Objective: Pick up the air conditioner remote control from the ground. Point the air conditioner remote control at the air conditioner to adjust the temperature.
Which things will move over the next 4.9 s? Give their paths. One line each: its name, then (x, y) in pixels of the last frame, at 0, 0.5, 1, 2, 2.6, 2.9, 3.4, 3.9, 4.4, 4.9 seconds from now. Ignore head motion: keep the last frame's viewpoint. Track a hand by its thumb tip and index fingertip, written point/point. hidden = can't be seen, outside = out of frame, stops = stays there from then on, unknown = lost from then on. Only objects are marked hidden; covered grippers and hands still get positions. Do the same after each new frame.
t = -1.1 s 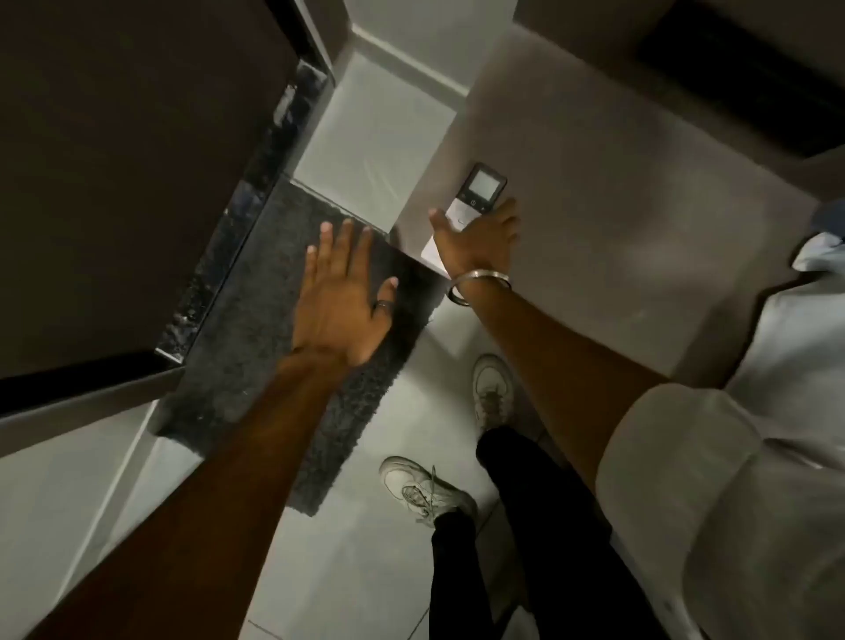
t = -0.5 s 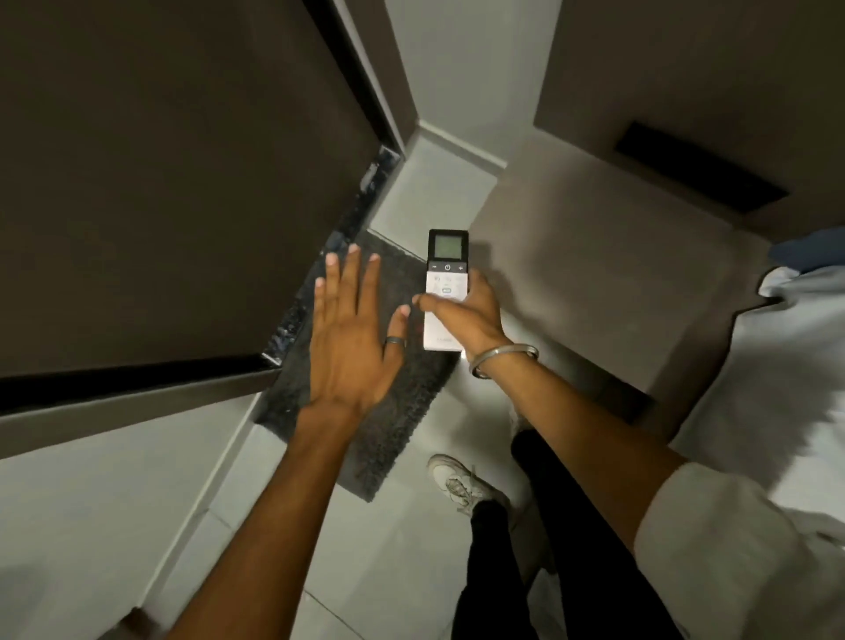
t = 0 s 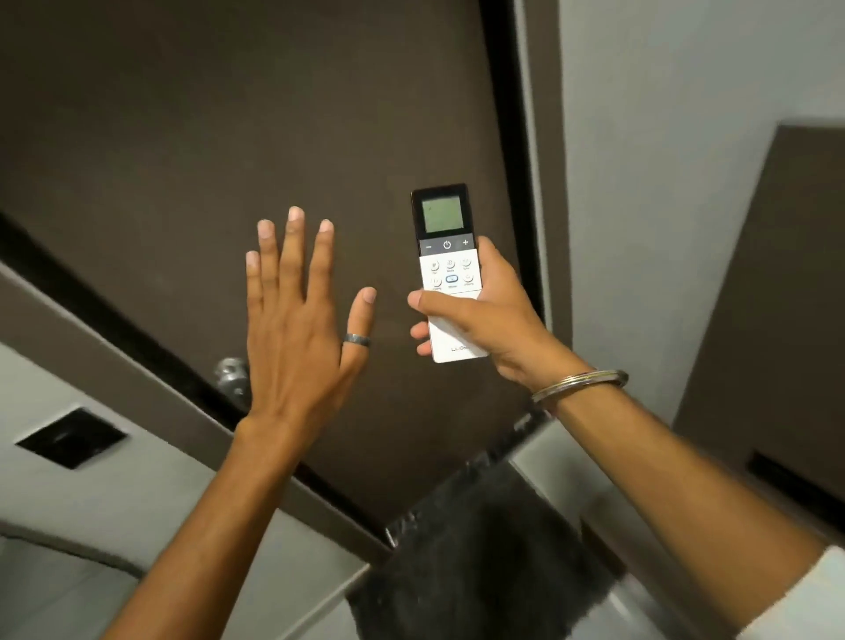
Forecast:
white and black air conditioner remote: (449, 273) outside outside outside outside outside outside outside outside outside
left hand: (349, 277)/(296, 208) outside outside outside outside outside outside outside outside outside
right hand: (405, 296)/(431, 255) outside outside outside outside outside outside outside outside outside

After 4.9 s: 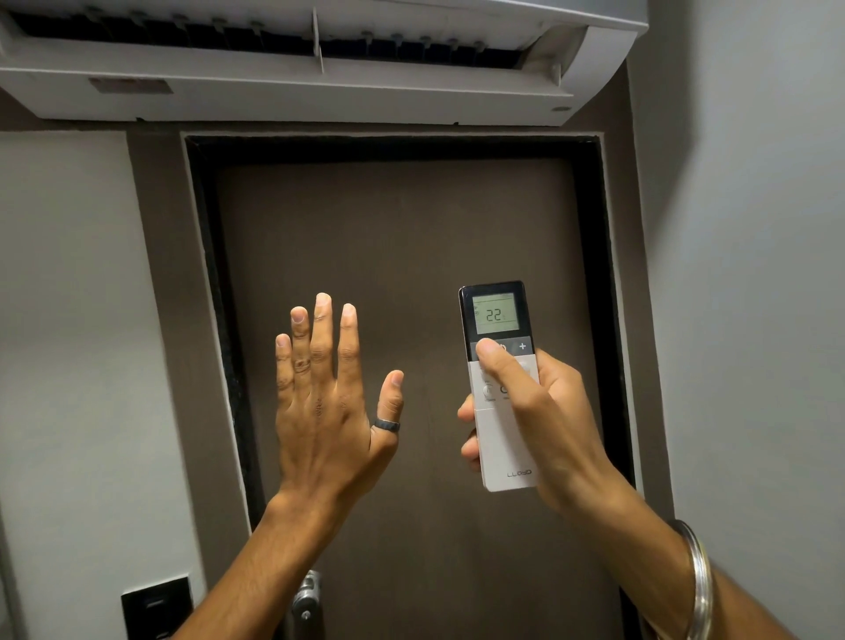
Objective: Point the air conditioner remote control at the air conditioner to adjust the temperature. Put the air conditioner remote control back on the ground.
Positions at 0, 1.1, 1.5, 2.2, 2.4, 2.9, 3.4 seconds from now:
white and black air conditioner remote: (504, 385) (497, 381) (500, 380) (582, 512) outside outside outside
left hand: (390, 369)/(338, 306) (389, 363)/(337, 300) (392, 362)/(339, 298) (498, 524)/(457, 450) outside/(539, 619) outside outside
right hand: (480, 341)/(481, 369) (472, 337)/(473, 362) (475, 337)/(476, 363) (544, 505)/(589, 463) outside/(685, 633) outside outside

